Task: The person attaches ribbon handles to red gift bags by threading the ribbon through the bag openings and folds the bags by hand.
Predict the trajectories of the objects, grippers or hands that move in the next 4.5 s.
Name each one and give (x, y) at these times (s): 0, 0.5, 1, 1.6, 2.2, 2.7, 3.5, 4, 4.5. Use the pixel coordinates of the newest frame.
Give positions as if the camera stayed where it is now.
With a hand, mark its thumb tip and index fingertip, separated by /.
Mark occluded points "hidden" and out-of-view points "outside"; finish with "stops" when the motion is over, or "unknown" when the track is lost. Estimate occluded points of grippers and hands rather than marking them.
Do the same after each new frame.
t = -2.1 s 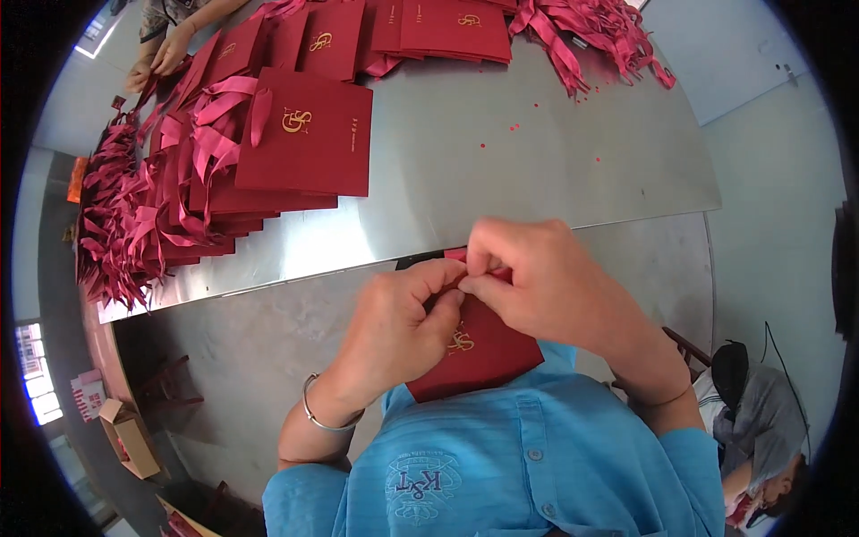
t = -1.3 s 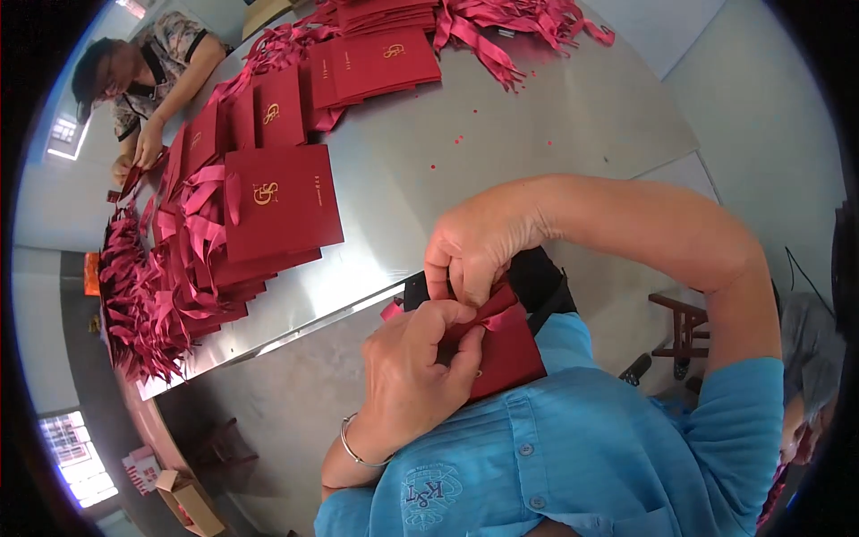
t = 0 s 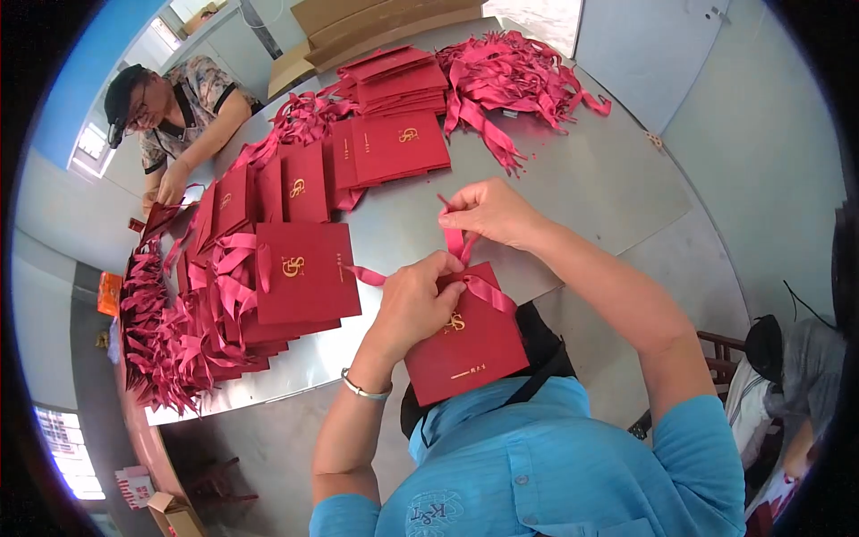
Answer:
pink satin ribbon: (486, 290) (488, 289) (492, 288) (494, 290) (490, 291) (483, 278) (469, 264) (450, 281) (497, 263)
right hand: (443, 217)/(443, 218) (486, 228)/(479, 215) (441, 213)/(444, 196) (435, 194)/(438, 183) (461, 212)/(461, 208) (490, 283)/(496, 278) (481, 251)/(464, 253) (480, 263)/(468, 246) (450, 204)/(456, 198)

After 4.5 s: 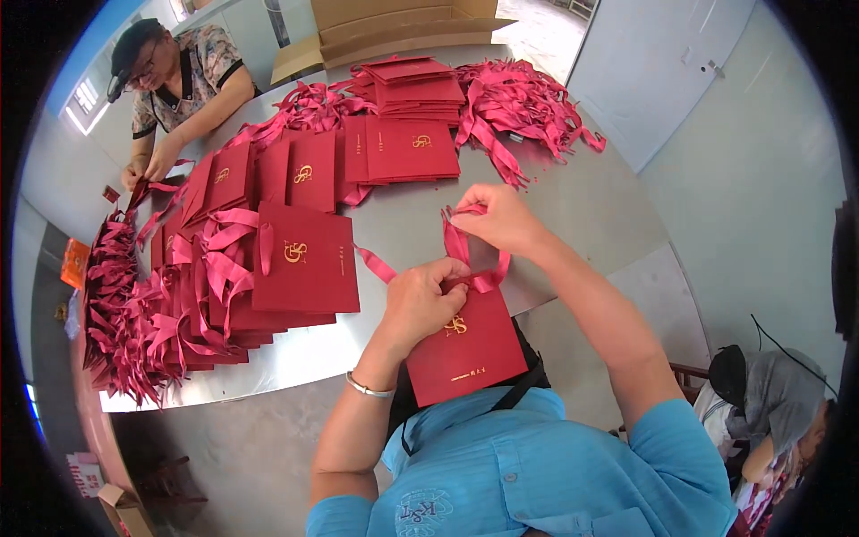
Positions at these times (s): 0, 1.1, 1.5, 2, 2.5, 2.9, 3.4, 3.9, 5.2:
red gift bag with gold logo: (464, 338) (465, 341) (462, 338) (465, 340) (471, 350) (473, 366) (464, 373) (462, 373) (467, 385)
pink satin ribbon: (494, 275) (484, 274) (479, 288) (480, 290) (484, 302) (491, 325) (473, 309) (468, 308) (460, 291)
left hand: (461, 287)/(462, 272) (460, 287)/(462, 273) (449, 283)/(452, 265) (442, 286)/(457, 261) (415, 322)/(429, 306) (425, 350)/(436, 343) (424, 348)/(436, 340) (426, 349)/(437, 344) (434, 346)/(435, 350)
right hand: (457, 214)/(461, 210) (445, 215)/(462, 215) (462, 252)/(466, 254) (471, 273)/(467, 268) (473, 288)/(470, 281) (479, 310)/(475, 303) (458, 360)/(456, 356) (453, 352)/(452, 350) (439, 353)/(444, 348)

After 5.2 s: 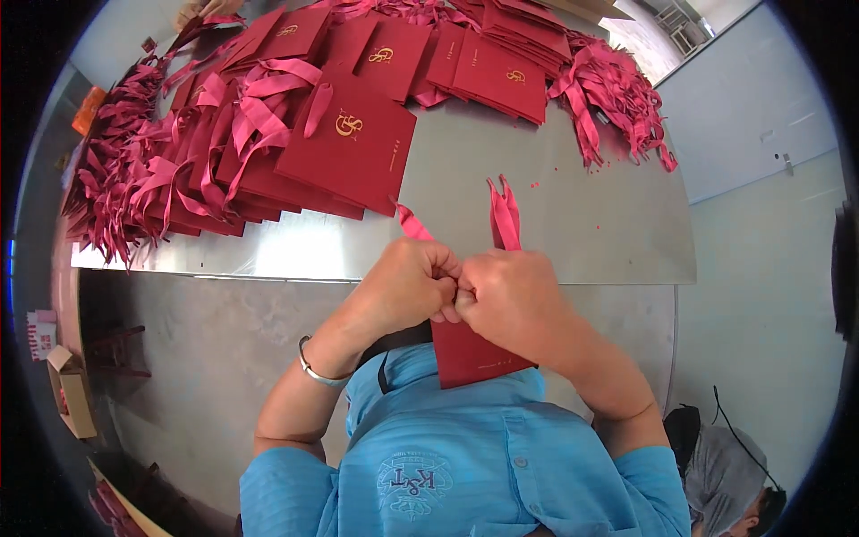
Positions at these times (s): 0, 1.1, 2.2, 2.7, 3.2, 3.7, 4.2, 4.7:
red gift bag with gold logo: (481, 338) (492, 336) (497, 330) (489, 334) (487, 336) (484, 336) (494, 361) (494, 356)
pink satin ribbon: (511, 236) (518, 333) (495, 339) (489, 317) (482, 305) (484, 299) (486, 317) (485, 314)
left hand: (460, 283)/(459, 288) (458, 296)/(466, 286) (459, 320)/(459, 314) (453, 320)/(454, 310) (441, 310)/(443, 296) (430, 310)/(417, 309) (484, 285)/(493, 304) (476, 243)/(492, 265)
right hand: (464, 293)/(472, 290) (482, 274)/(463, 266) (460, 222)/(458, 208) (515, 214)/(520, 200) (526, 311)/(533, 308) (530, 307)/(525, 306) (528, 315)/(527, 319) (533, 318)/(525, 312)

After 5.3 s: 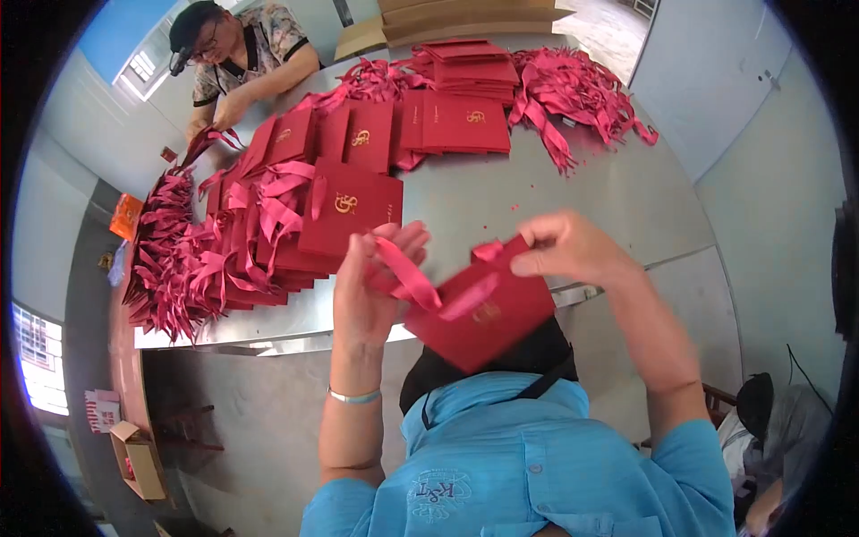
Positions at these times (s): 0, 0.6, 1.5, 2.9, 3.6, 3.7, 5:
red gift bag with gold logo: (483, 306) (402, 222) (378, 210) (386, 209) stops
pink satin ribbon: (468, 297) (368, 200) (345, 192) (353, 193) stops
red gift bag with gold logo: (462, 50) (462, 50) (462, 50) (462, 50) (447, 52) (454, 51) (522, 157)
left hand: (341, 236)/(389, 225) (368, 317)/(345, 297) (436, 270)/(428, 253) (498, 214)/(491, 209) (502, 213)/(497, 208) (502, 211)/(498, 206) (535, 197)/(507, 135)
right hand: (513, 269)/(517, 264) (382, 167)/(376, 164) (426, 222)/(422, 208) (479, 88)/(491, 73) (456, 64)/(460, 54) (466, 62)/(468, 57) (513, 154)/(521, 143)

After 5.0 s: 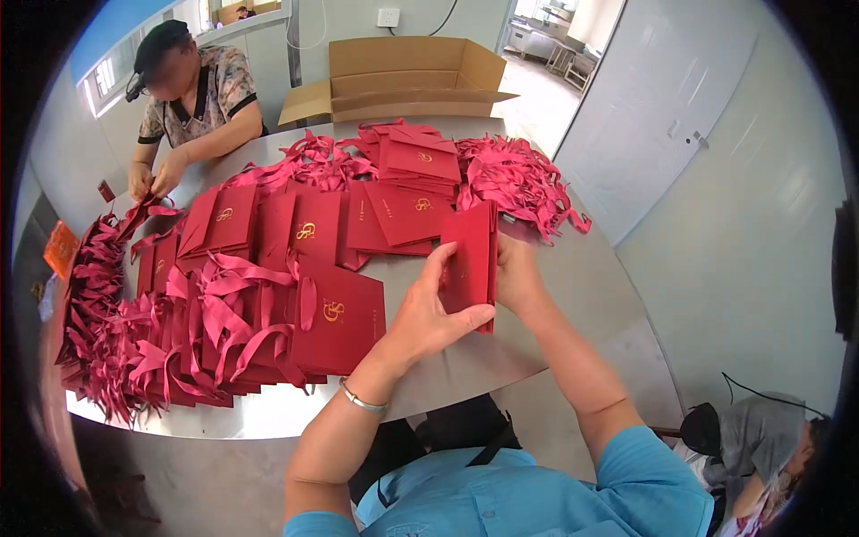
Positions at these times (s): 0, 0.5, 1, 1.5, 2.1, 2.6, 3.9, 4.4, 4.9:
red gift bag with gold logo: (471, 266) (479, 262) (469, 272) (481, 285) (484, 296) (482, 294) (472, 355) (470, 366) (471, 367)
pink satin ribbon: hidden hidden hidden hidden hidden hidden (502, 138) (545, 281) (470, 253)
left hand: (487, 310)/(459, 245) (469, 290)/(464, 257) (439, 268)/(447, 257) (460, 289)/(466, 269) (486, 330)/(485, 326) (477, 311)/(463, 306) (469, 321)/(450, 320) (464, 326)/(447, 325) (466, 327)/(450, 324)
right hand: (460, 260)/(467, 247) (483, 262)/(494, 217) (497, 267)/(501, 252) (488, 277)/(498, 266) (509, 272)/(500, 279) (518, 235)/(509, 233) (504, 131)/(506, 134) (520, 260)/(525, 249) (471, 256)/(472, 251)

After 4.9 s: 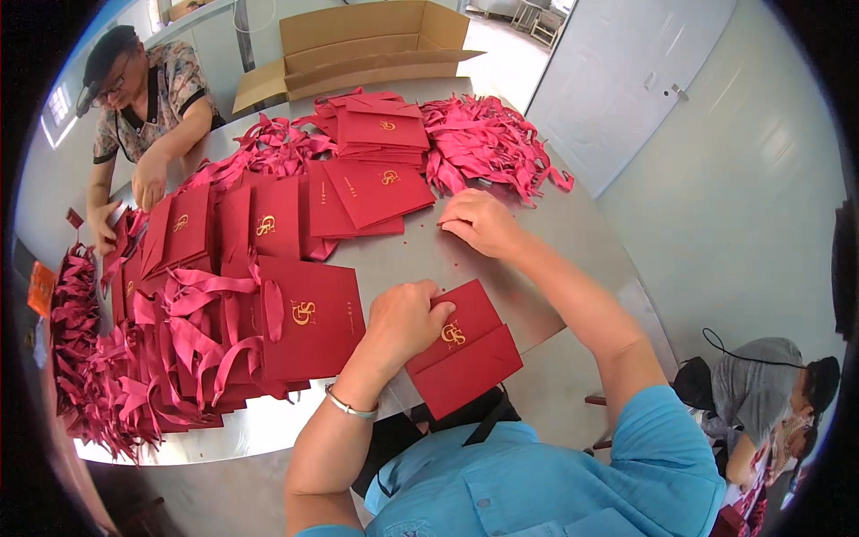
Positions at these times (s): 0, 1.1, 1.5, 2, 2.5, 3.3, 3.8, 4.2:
red gift bag with gold logo: (459, 348) (484, 397) (484, 445) (474, 450) stops
pink satin ribbon: (446, 223) (549, 291) (528, 325) (524, 337) (523, 346) (527, 341) (522, 341) (517, 345)
left hand: (450, 307)/(432, 305) (479, 359)/(485, 354) (466, 418)/(471, 409) (456, 427)/(464, 409) (462, 433)/(464, 415) (460, 424)/(465, 409) (451, 439)/(455, 416) (456, 438)/(461, 416)
right hand: (448, 226)/(449, 221) (499, 337)/(496, 333) (489, 374)/(486, 375) (475, 386)/(474, 382) (479, 395)/(475, 391) (480, 379)/(470, 382) (473, 380)/(466, 381) (463, 389)/(459, 387)

